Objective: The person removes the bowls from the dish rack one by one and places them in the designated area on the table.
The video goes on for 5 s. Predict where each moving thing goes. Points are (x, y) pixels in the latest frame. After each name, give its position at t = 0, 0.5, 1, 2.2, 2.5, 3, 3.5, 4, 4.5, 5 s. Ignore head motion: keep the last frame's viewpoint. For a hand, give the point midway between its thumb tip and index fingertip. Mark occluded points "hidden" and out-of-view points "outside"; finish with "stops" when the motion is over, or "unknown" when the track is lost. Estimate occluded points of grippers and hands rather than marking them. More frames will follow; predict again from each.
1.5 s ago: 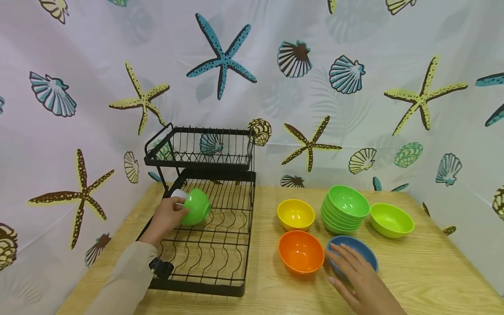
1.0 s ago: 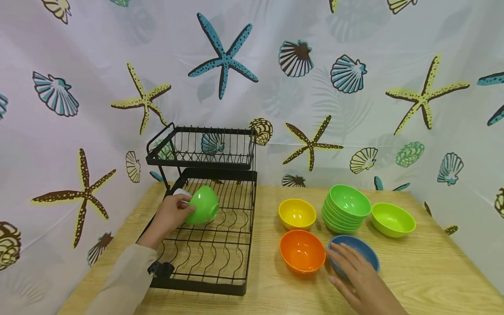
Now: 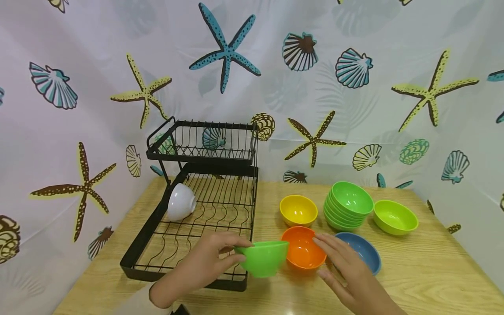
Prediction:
green plastic bowl: (263, 258) (285, 272) (287, 267) (293, 254) (317, 224) (354, 193) stops
left hand: (251, 249) (271, 276) (275, 275) (276, 263) (261, 247) (247, 240) (242, 238) (243, 240) (240, 227) (226, 202)
right hand: (313, 252) (302, 275) (306, 280) (312, 267) (331, 242) (356, 207) (358, 206) (355, 208) (346, 211) (332, 236)

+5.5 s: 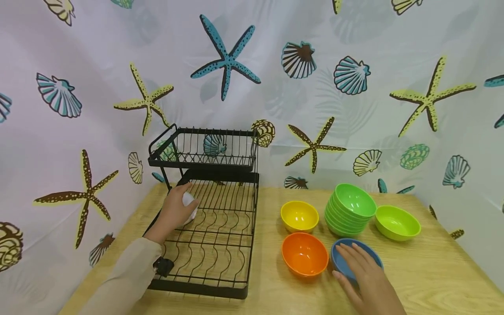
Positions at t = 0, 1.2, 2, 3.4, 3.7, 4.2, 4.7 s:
white bowl: (187, 207) (184, 207) (207, 213) (277, 288) (279, 285) (294, 275) (368, 248)
left hand: (199, 189) (182, 201) (203, 208) (273, 304) (274, 306) (264, 276) (239, 258)
right hand: (331, 254) (329, 259) (325, 254) (293, 298) (295, 302) (311, 293) (376, 269)

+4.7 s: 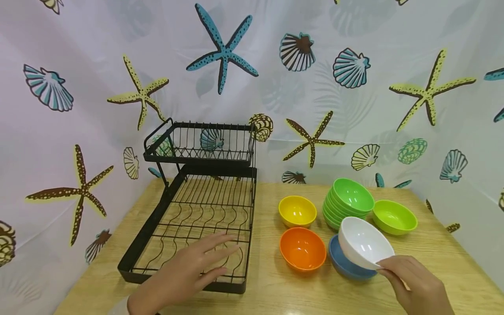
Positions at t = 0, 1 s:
white bowl: (366, 244) (416, 257)
right hand: (374, 265) (413, 273)

